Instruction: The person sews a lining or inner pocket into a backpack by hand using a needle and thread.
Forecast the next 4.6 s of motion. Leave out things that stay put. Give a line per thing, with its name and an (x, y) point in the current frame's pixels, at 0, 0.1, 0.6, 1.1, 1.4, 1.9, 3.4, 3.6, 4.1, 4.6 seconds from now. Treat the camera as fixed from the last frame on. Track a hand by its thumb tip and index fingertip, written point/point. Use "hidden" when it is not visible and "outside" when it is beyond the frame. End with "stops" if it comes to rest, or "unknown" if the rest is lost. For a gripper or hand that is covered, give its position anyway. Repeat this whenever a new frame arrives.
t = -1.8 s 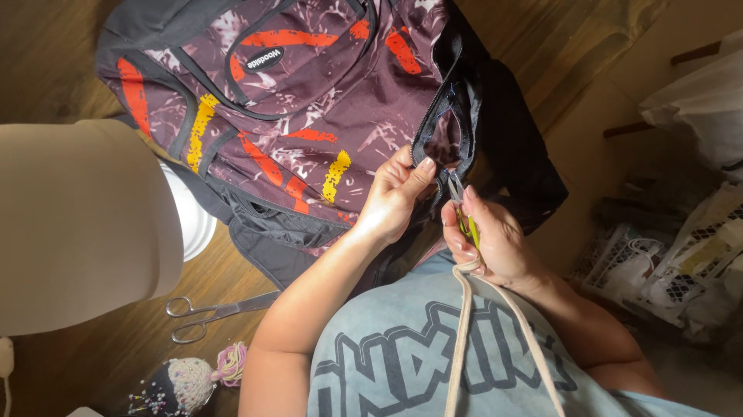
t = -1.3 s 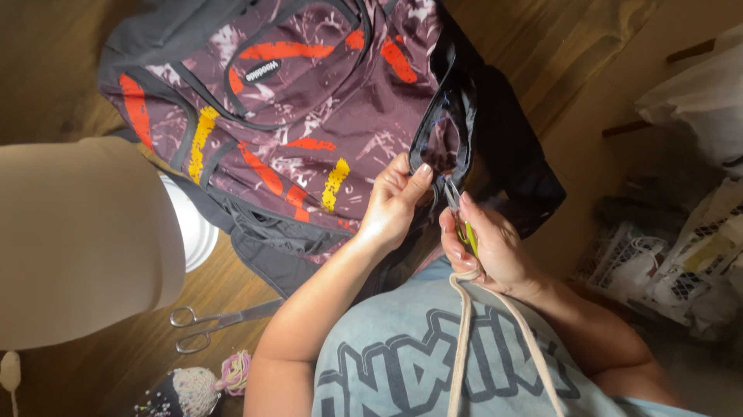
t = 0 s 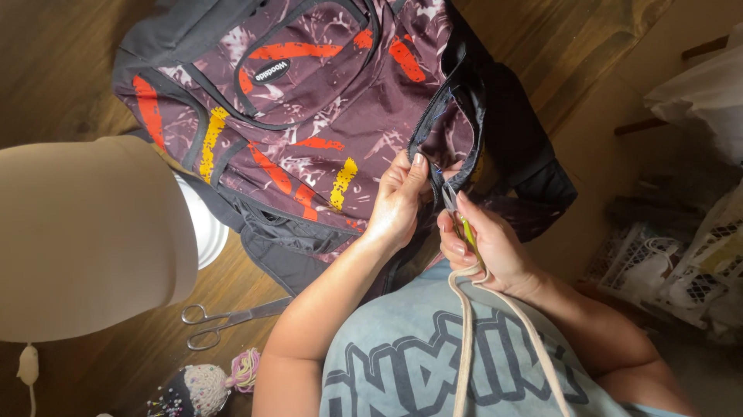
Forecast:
yellow-green thread snips: (459, 219) (460, 219) (469, 218) (485, 180) (487, 143) (491, 196) (448, 198) (452, 199) (484, 182) (460, 157)
left hand: (424, 155)/(437, 158) (422, 154)/(437, 158) (466, 188)/(456, 161) (445, 182)/(440, 191) (432, 176)/(437, 176) (401, 153)/(409, 151) (402, 151)/(412, 151) (404, 152)/(413, 154) (397, 148)/(401, 156) (416, 158)/(413, 164)
right hand: (464, 194)/(442, 229) (462, 192)/(439, 225) (470, 187)/(447, 220) (477, 176)/(463, 187) (461, 141)/(461, 150) (516, 176)/(460, 189) (449, 171)/(432, 207) (454, 170)/(434, 205) (487, 167)/(459, 204) (438, 145)/(440, 158)

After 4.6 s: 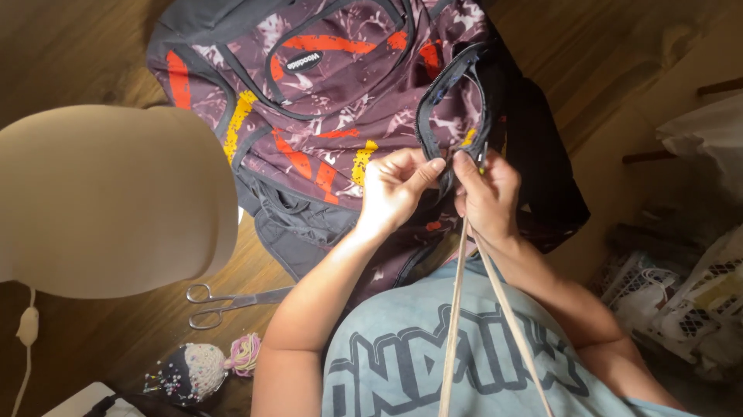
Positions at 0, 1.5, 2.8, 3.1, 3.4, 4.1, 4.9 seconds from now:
yellow-green thread snips: (482, 166) (466, 213) (471, 193) (471, 216) (535, 200) (444, 211) (438, 202)
left hand: (438, 162)/(434, 167) (437, 150)/(440, 160) (449, 156)/(447, 164) (413, 144)/(411, 151) (471, 269)/(452, 262) (434, 279)/(435, 266) (413, 198)/(398, 211)
right hand: (461, 151)/(461, 165) (468, 192)/(445, 220) (447, 193)/(471, 155) (452, 207)/(454, 217) (522, 183)/(506, 193) (428, 214)/(426, 199) (409, 192)/(405, 188)

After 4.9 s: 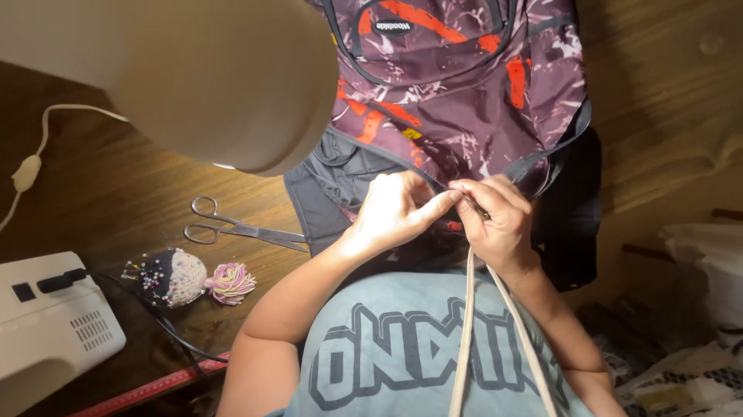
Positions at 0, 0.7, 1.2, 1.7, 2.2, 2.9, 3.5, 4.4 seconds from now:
purple patterned backpack: (439, 118) (413, 92) (395, 89) (408, 88) (405, 91) (400, 99) (401, 102) (388, 117)
yellow-green thread snips: (478, 208) (434, 185) (412, 188) (445, 146) (445, 189) (446, 188) (447, 184) (448, 195)
left hand: (455, 196)/(433, 204) (414, 178)/(406, 176) (405, 177)/(405, 172) (398, 159)/(403, 163) (412, 178)/(420, 178) (416, 184)/(422, 183) (413, 182)/(417, 181) (396, 179)/(401, 183)
right hand: (456, 190)/(454, 185) (413, 166)/(397, 154) (383, 172)/(386, 157) (411, 147)/(421, 131) (429, 203)/(437, 180) (428, 189)/(441, 179) (433, 182)/(438, 184) (426, 168)/(438, 192)

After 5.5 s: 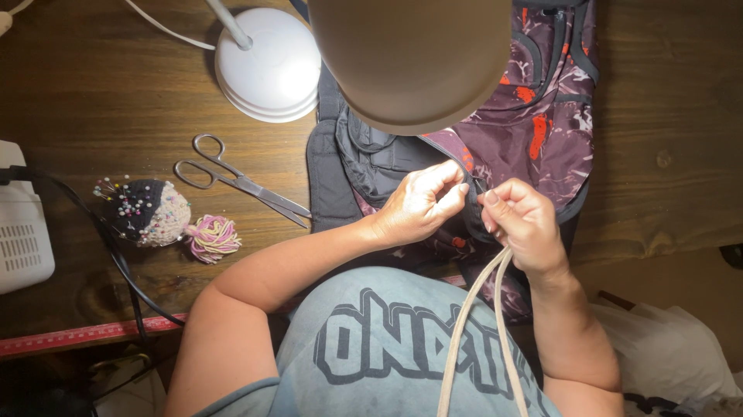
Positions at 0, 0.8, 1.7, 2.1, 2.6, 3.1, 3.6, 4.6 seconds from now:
yellow-green thread snips: (489, 202) (509, 198) (505, 213) (502, 206) (499, 198) (491, 193) (495, 195) (506, 182)
left hand: (465, 184)/(456, 194) (463, 183)/(453, 194) (467, 182)/(468, 167) (464, 188)/(464, 174) (465, 194)/(463, 173) (464, 195)/(462, 174) (465, 195)/(463, 174) (462, 203)/(458, 173)
right hand: (489, 191)/(483, 205) (477, 190)/(486, 166) (498, 217)/(490, 196) (507, 192)/(501, 206) (477, 180)/(488, 180) (481, 187)/(492, 185) (475, 180)/(489, 180) (472, 178)/(486, 151)

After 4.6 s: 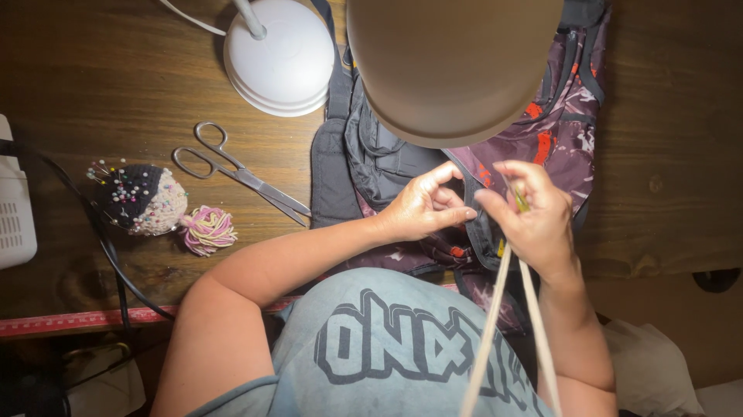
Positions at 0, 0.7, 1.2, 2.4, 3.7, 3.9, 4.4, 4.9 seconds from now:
yellow-green thread snips: (518, 199) (519, 159) (548, 210) (473, 179) (465, 169) (468, 172) (473, 170) (463, 162)
left hand: (469, 216)/(468, 186) (462, 189)/(456, 192) (462, 168)/(457, 168) (457, 183)/(451, 180) (454, 182)/(448, 175) (453, 186)/(451, 167) stops
right hand: (483, 192)/(500, 167) (491, 151)/(492, 151) (525, 199)/(514, 188) (478, 173)/(472, 202) (468, 165)/(463, 196) (472, 167)/(464, 198) (475, 161)/(466, 189) (464, 154)/(462, 186)

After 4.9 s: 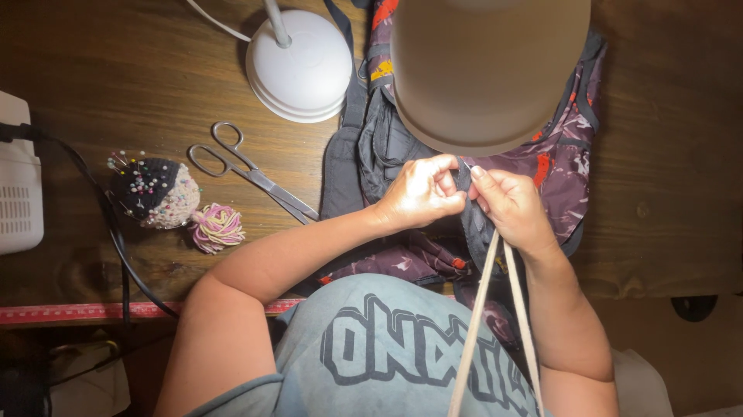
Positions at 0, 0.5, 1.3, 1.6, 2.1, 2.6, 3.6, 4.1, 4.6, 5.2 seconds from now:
purple patterned backpack: (490, 162) (489, 163) (502, 159) (508, 157) (504, 158) (496, 165) (490, 171) stops
yellow-green thread snips: (475, 174) (486, 194) (512, 205) (512, 194) (500, 221) (486, 220) (470, 213) (472, 214) (467, 204) (470, 201)
left hand: (467, 198)/(460, 173) (460, 199)/(457, 170) (475, 207)/(461, 194) (474, 196)/(465, 193) (467, 205)/(462, 191) (460, 216)/(455, 196) (451, 217)/(450, 196) (452, 215)/(450, 187) (450, 218)/(447, 174) (450, 218)/(448, 174)
right hand: (477, 167)/(473, 196) (465, 178)/(469, 195) (485, 186)/(480, 181) (495, 179)/(489, 178) (487, 208)/(483, 204) (475, 213)/(473, 211) (456, 201)/(466, 207) (457, 204)/(467, 211) (459, 196)/(460, 204) (457, 184)/(458, 197)

